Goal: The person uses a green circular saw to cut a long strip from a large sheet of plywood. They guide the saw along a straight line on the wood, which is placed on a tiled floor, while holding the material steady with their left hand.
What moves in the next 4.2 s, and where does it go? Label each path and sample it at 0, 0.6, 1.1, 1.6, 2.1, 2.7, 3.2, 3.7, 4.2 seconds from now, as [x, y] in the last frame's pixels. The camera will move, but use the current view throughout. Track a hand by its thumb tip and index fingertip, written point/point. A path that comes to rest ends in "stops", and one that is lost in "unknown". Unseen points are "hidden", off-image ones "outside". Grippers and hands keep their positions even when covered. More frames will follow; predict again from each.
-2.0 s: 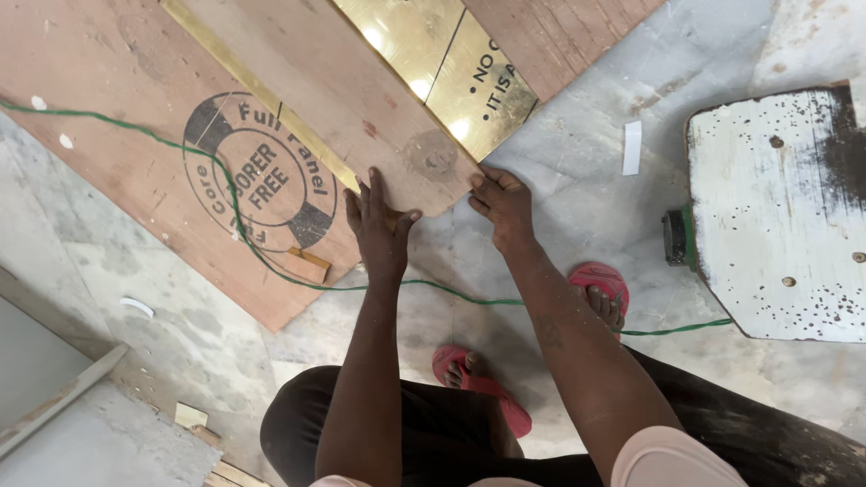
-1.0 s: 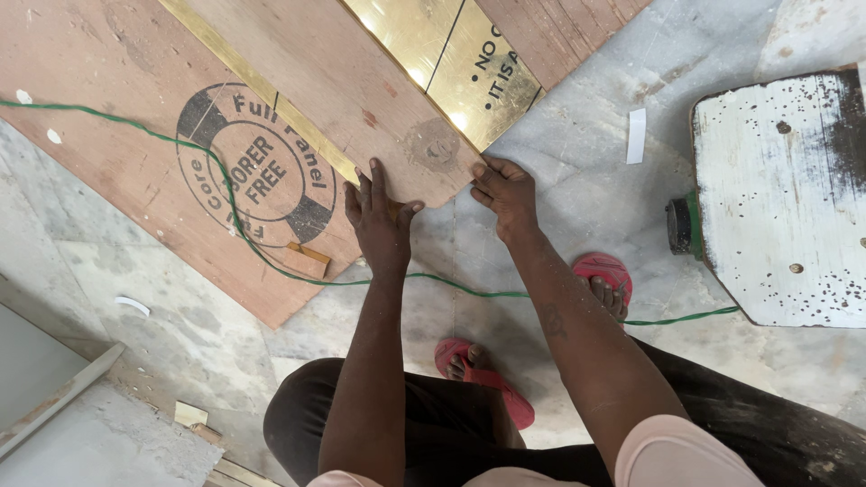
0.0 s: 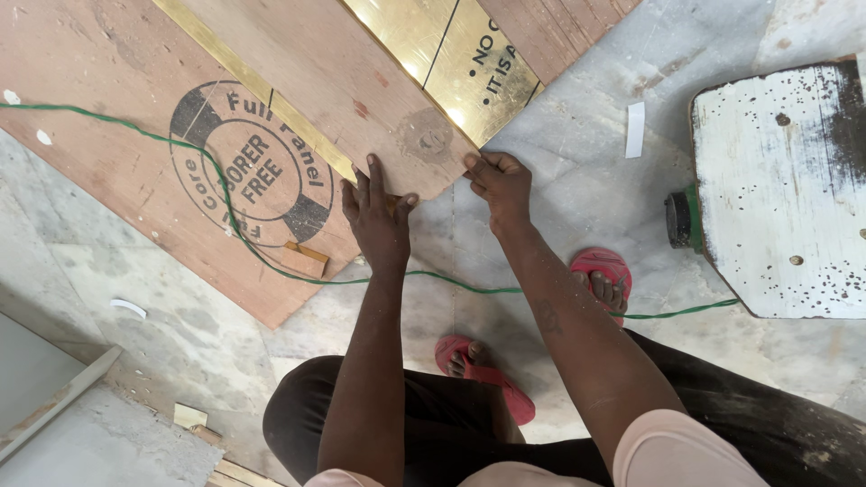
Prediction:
green power cord: [325, 281] [325, 281] [325, 281] [325, 281] [325, 281] [493, 315] [479, 159] [432, 144] [404, 135]
left hand: [419, 195]/[372, 159] [418, 194]/[373, 159] [419, 193]/[372, 158] [419, 194]/[372, 158] [425, 195]/[389, 137] [429, 206]/[400, 128] [453, 157]/[418, 167] [435, 156]/[420, 157] [414, 150]/[404, 166]
right hand: [467, 156]/[471, 161] [466, 156]/[470, 162] [467, 155]/[469, 161] [469, 154]/[470, 161] [465, 156]/[471, 163] [509, 309]/[510, 305] [557, 171]/[552, 175] [561, 133]/[542, 90] [552, 110]/[530, 81]

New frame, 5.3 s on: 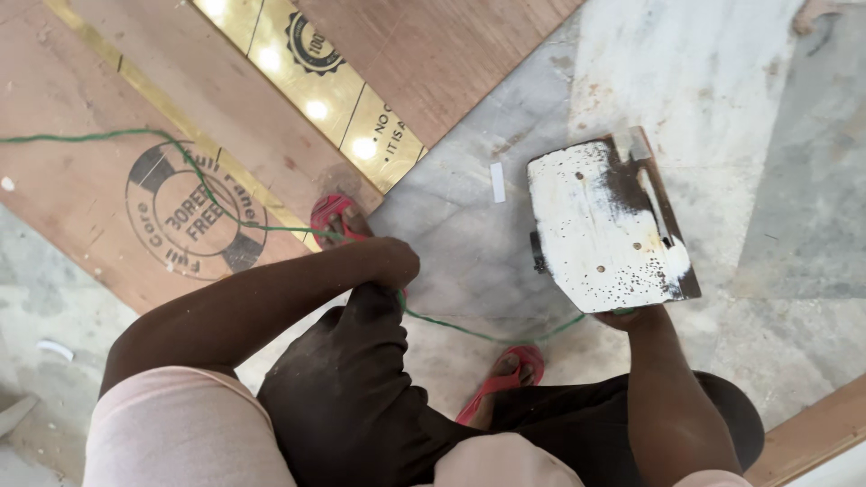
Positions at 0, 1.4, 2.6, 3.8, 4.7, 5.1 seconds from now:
green circular saw: [609, 227] [403, 197] [391, 209] [398, 208] stops
green power cord: [332, 235] [220, 365] [293, 285] [306, 263] [264, 247] [269, 247]
left hand: [395, 283]/[394, 281] outside/[498, 482] [568, 337]/[563, 332] [575, 322]/[569, 317] [574, 291]/[568, 287] [581, 292]/[576, 287]
right hand: [638, 273]/[627, 278] [446, 224]/[445, 194] [453, 251]/[441, 228] [460, 255]/[457, 243] stops

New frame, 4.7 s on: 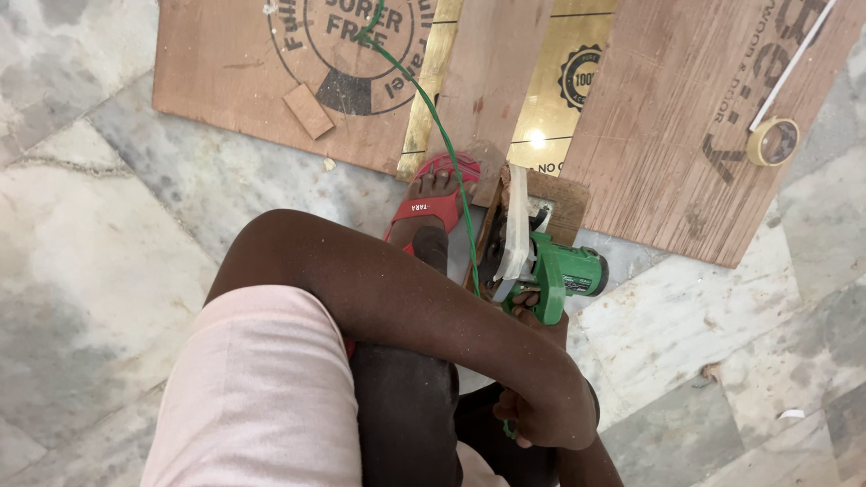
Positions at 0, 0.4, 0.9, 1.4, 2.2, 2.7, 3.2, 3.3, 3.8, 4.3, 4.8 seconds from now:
green circular saw: [533, 246] [535, 245] [539, 234] [540, 228] [543, 222] [544, 216] [545, 212] [546, 211] [545, 209] [548, 202] [551, 199]
left hand: [539, 401]/[534, 394] [543, 407]/[539, 399] [547, 405]/[543, 396] [559, 400]/[555, 391] [565, 387]/[559, 378] [559, 352]/[550, 345] [558, 340]/[546, 335] [554, 335]/[543, 331] [551, 327]/[539, 323] stops
right hand: [520, 310]/[526, 301] [521, 308]/[530, 298] [525, 300]/[534, 289] [527, 294]/[536, 282] [529, 285]/[539, 274] [530, 282]/[540, 270] [533, 279]/[542, 265] [533, 277]/[543, 264] [534, 275]/[543, 262] [536, 269]/[545, 257] [537, 266]/[545, 253]

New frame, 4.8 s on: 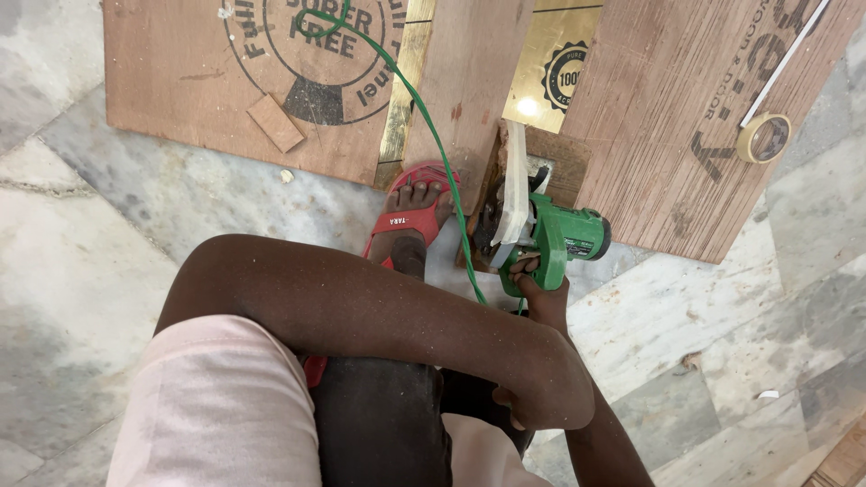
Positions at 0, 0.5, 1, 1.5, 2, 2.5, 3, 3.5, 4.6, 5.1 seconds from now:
green circular saw: [533, 210] [539, 206] [548, 201] [545, 196] [548, 191] [550, 184] [555, 178] [560, 174] [570, 160] [574, 152]
green power cord: [441, 152] [445, 145] [439, 122] [412, 73] [406, 68] [405, 48] [414, 29] [423, 17] [434, 1] outside
left hand: [537, 327]/[524, 324] [541, 357]/[544, 349] [488, 216]/[482, 205] [444, 127]/[438, 130] [444, 114]/[441, 116] [434, 108]/[437, 99] [446, 84]/[465, 55] [449, 80]/[463, 61] [449, 69]/[451, 63] [464, 62]/[458, 50]
right hand: [519, 279]/[528, 267] [518, 276]/[526, 263] [524, 267]/[532, 257] [525, 262]/[534, 249] [527, 258]/[537, 244] [530, 252]/[540, 238] [532, 245]/[541, 233] [534, 236]/[540, 232] [541, 213]/[543, 216] [544, 206]/[547, 208]

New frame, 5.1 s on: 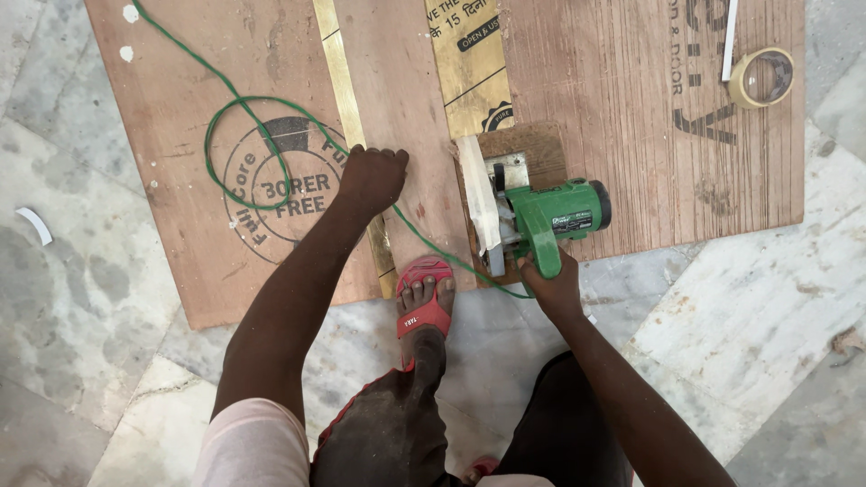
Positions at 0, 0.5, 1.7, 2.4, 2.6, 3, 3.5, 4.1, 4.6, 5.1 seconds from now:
green circular saw: [528, 203] [525, 196] [530, 177] [529, 169] [529, 165] [528, 163] [528, 155] [516, 146] [517, 148] [518, 139]
green power cord: [338, 146] [331, 137] [321, 128] stops
left hand: [402, 174]/[394, 167] [397, 165]/[383, 157] [544, 235]/[550, 193] [554, 244]/[558, 199] [555, 242]/[556, 198] [553, 235]/[553, 190] [554, 225]/[548, 156] [611, 252]/[592, 186] outside/[706, 403] [671, 468]/[703, 400]
right hand: [522, 263]/[527, 263] [520, 255]/[526, 255] [523, 238]/[523, 227] [520, 229]/[535, 203] [520, 222]/[555, 190] [521, 209]/[554, 181] [519, 196]/[552, 164] [533, 177]/[527, 152] [515, 181]/[532, 148] [517, 173]/[533, 139]

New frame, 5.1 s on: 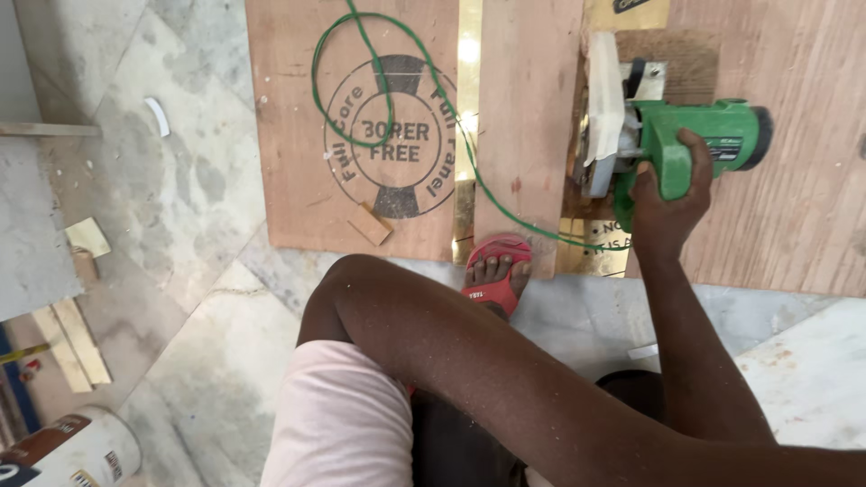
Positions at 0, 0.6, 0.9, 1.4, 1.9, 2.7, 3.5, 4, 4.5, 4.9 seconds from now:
green circular saw: [660, 131] [661, 123] [666, 117] [672, 101] [674, 91] [677, 77] [682, 63] [686, 44] [688, 28] [692, 22]
left hand: outside [836, 409]/outside [596, 21]/outside [529, 124]/[544, 27] [528, 123]/[545, 25] [525, 123]/[547, 23] [533, 135]/[547, 22] [539, 133]/[549, 22] stops
right hand: [645, 170]/[680, 136] [645, 163]/[684, 126] [643, 155]/[682, 116] [644, 146]/[686, 107] [647, 135]/[689, 94] [648, 121]/[691, 78] [651, 108]/[695, 62] [652, 101]/[694, 55] [653, 91]/[698, 45] [652, 92]/[694, 46]

